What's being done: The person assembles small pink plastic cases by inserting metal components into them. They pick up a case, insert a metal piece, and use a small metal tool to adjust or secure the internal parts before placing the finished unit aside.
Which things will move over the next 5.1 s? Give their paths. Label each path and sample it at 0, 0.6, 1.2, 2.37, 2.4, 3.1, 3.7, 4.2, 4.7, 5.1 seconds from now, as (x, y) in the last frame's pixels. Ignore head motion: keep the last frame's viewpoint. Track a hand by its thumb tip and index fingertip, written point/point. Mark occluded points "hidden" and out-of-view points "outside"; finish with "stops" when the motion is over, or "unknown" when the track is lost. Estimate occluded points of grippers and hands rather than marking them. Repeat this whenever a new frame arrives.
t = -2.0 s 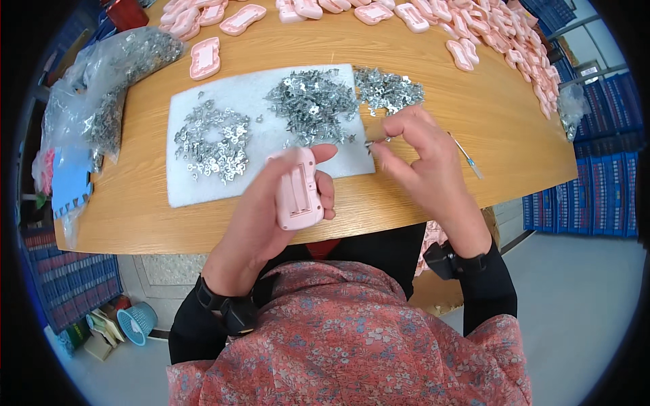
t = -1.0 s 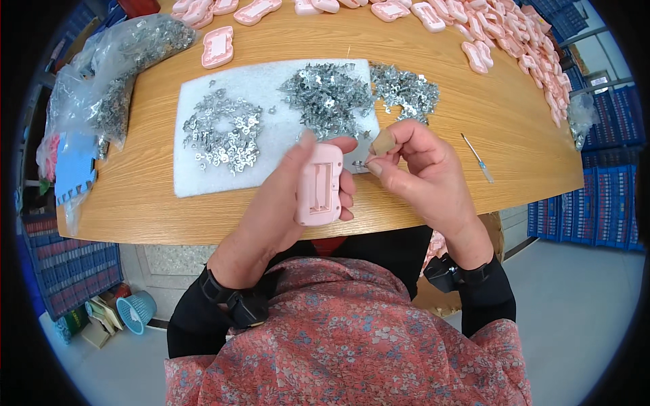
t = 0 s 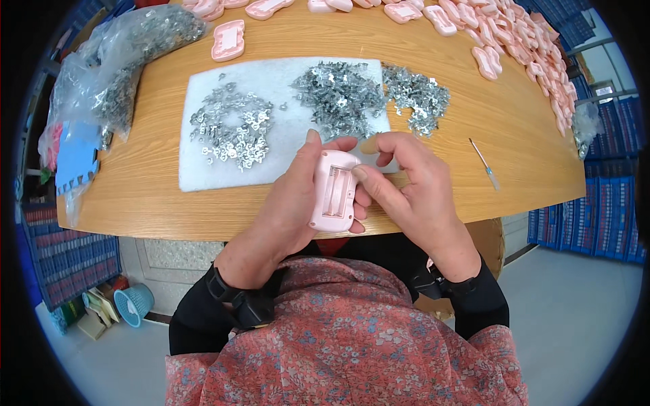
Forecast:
pink plastic case: (335, 191) (346, 200) (351, 208) (358, 202) (358, 202) (363, 197) (357, 182) (329, 179) (353, 185) (352, 180)
metal battery contact plate: (344, 168) (346, 178) hidden (359, 181) (360, 181) (363, 179) hidden hidden (354, 163) (353, 162)
left hand: (312, 131)/(358, 147) (326, 139)/(368, 155) (339, 147)/(376, 191) (347, 183)/(356, 163) (346, 183)/(356, 163) (353, 184)/(361, 165) (340, 158)/(357, 150) (334, 141)/(365, 153) (343, 168)/(349, 145) (348, 170)/(344, 144)
right hand: (363, 170)/(372, 152) (355, 175)/(354, 170) (357, 179)/(356, 178) (372, 180)/(368, 160) (372, 181)/(368, 160) (370, 186)/(370, 162) (397, 166)/(398, 148) (382, 171)/(375, 157) (490, 170)/(492, 159) (480, 173)/(480, 165)

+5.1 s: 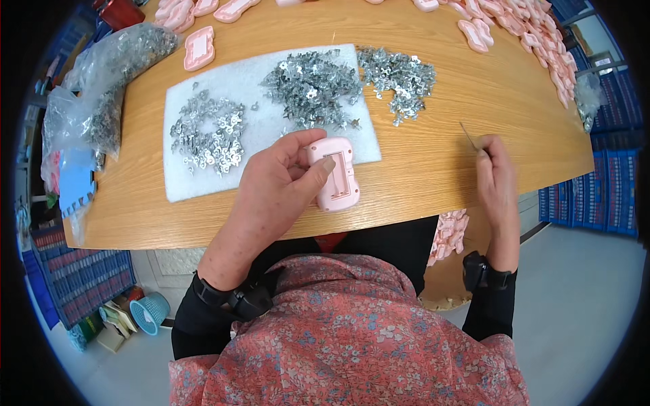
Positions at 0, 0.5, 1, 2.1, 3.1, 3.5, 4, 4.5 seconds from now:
pink plastic case: (334, 174) (337, 175) (337, 175) (339, 176) (341, 177) (307, 172) (314, 170) (391, 204)
small screwdriver: (475, 145) (350, 161) (345, 158) (344, 156) (373, 147) (392, 151) (331, 253) hidden
left hand: (327, 164)/(323, 137) (330, 167)/(326, 141) (330, 170)/(327, 143) (331, 169)/(328, 144) (322, 152)/(334, 138) (314, 137)/(352, 148) (310, 141)/(360, 142) (359, 192)/(369, 150)
right hand: (477, 153)/(477, 144) (379, 182)/(366, 164) (378, 184)/(365, 167) (379, 179)/(364, 160) (376, 167)/(367, 164) (380, 167)/(362, 152) (341, 239)/(338, 219) (414, 208)/(423, 167)

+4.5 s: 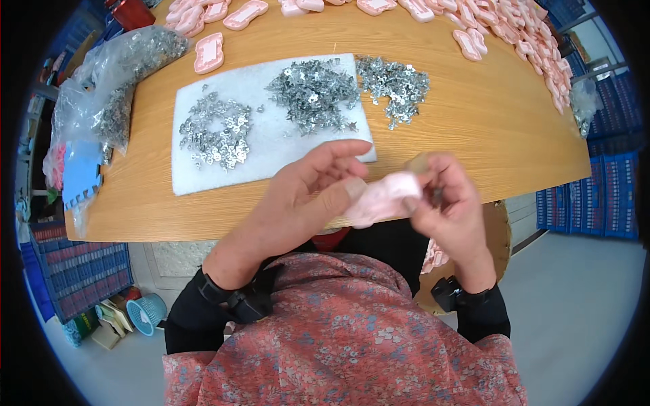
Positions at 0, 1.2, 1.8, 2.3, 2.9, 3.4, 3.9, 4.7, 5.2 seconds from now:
pink plastic case: (384, 199) (242, 189) (283, 178) (296, 179) (302, 179) (302, 186) (313, 187) (271, 182) (279, 184)
small screwdriver: hidden hidden (330, 127) (354, 138) (361, 130) (336, 138) (346, 141) (348, 168) (354, 162)
metal battery contact plate: hidden hidden (292, 201) (305, 203) (306, 204) (305, 212) hidden hidden hidden
small metal battery contact: hidden hidden (284, 150) (308, 152) (311, 156) (314, 165) (308, 162) (298, 158) (302, 162)
left hand: (354, 186)/(364, 150) (228, 160)/(275, 148) (251, 137)/(299, 140) (267, 137)/(317, 137) (272, 137)/(320, 136) (281, 138)/(325, 141) (311, 176)/(317, 150) (266, 151)/(308, 153) (275, 157)/(311, 153)
right hand: (405, 203)/(414, 165) (264, 108)/(260, 96) (291, 149)/(299, 140) (319, 158)/(319, 147) (325, 144)/(326, 133) (319, 160)/(311, 152) (323, 162)/(323, 154) (325, 170)/(318, 157) (320, 179)/(322, 147)

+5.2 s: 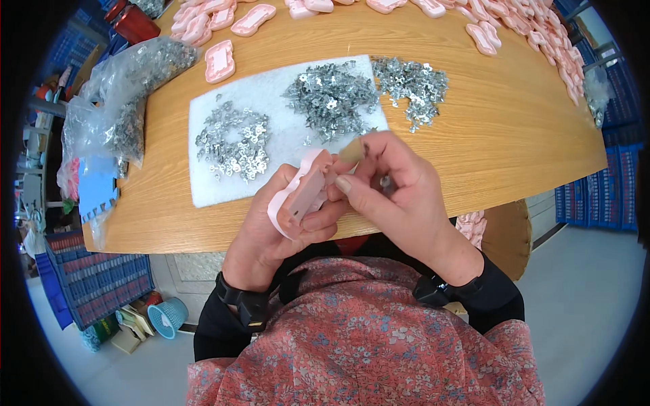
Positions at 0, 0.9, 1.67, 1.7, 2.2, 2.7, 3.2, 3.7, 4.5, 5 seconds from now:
pink plastic case: (302, 194) (316, 197) (379, 167) (381, 166) (327, 142) (318, 113) (309, 107) (312, 107) (306, 104) (289, 97)
small screwdriver: (378, 171) (400, 156) (431, 175) (438, 169) (488, 101) (463, 47) (399, 33) (396, 31) (432, 87) (419, 74)
small metal battery contact: (324, 171) (341, 178) hidden hidden hidden hidden hidden hidden hidden hidden
left hand: (296, 167)/(333, 161) (315, 170)/(358, 172) (359, 151)/(357, 129) (361, 152)/(358, 128) (326, 112)/(344, 92) (334, 90)/(347, 72) (329, 84)/(341, 69) (333, 85)/(345, 71) (303, 66)/(334, 65) (249, 53)/(308, 52)
right hand: (344, 189)/(344, 155) (363, 175)/(363, 154) (398, 188)/(404, 152) (402, 185)/(408, 151) (478, 102)/(457, 111) (453, 49)/(449, 53) (400, 54)/(400, 47) (393, 52)/(393, 47) (418, 107)/(420, 102) (405, 92)/(409, 86)

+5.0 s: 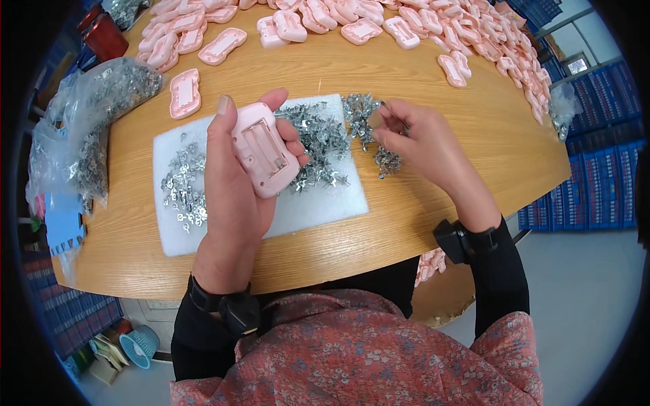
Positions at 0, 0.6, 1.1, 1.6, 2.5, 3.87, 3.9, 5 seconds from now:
pink plastic case: (264, 149) (267, 149) (291, 152) (288, 154) (308, 170) (303, 157) (298, 156) (313, 182)
small screwdriver: (394, 119) (348, 76) (363, 110) (366, 95) (335, 119) (390, 93) (388, 96) (394, 117)
small metal battery contact: hidden hidden (330, 141) (327, 137) (309, 142) (314, 133) (314, 133) hidden
left hand: (222, 99)/(284, 97) (227, 99)/(289, 96) (323, 144)/(319, 116) (312, 129)/(314, 112) (283, 114)/(328, 137) (310, 137)/(332, 125) (307, 136)/(331, 124) (311, 142)/(359, 168)
right hand: (379, 138)/(384, 130) (336, 98)/(339, 88) (338, 148)/(335, 128) (335, 138)/(332, 117) (325, 141)/(323, 128) (346, 118)/(339, 104) (347, 120)/(339, 104) (345, 154)/(335, 141)

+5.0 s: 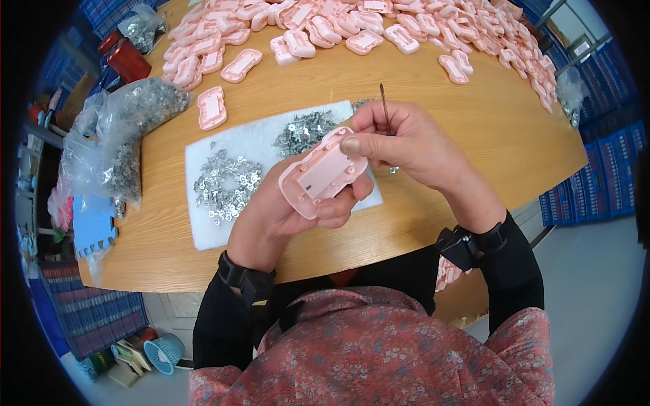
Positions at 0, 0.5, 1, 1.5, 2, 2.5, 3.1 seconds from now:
pink plastic case: (323, 173) (398, 186) (499, 241) hidden hidden hidden hidden
small screwdriver: (386, 112) (471, 152) (528, 232) hidden hidden hidden hidden
pink plastic case: (242, 65) (242, 65) (242, 65) (242, 65) (248, 62) (254, 59) (245, 120)
small metal battery contact: (309, 188) (381, 195) hidden hidden hidden hidden hidden
left hand: (319, 139)/(361, 157) (363, 166)/(399, 170) (365, 241)/(380, 226) (258, 79)/(254, 70) (247, 72)/(238, 67) (259, 75)/(241, 53) (271, 141)/(268, 106)
right hand: (347, 146)/(340, 138) (433, 180)/(420, 159) (510, 244)/(506, 239) (486, 184)/(486, 180) (460, 173)/(462, 171) stops

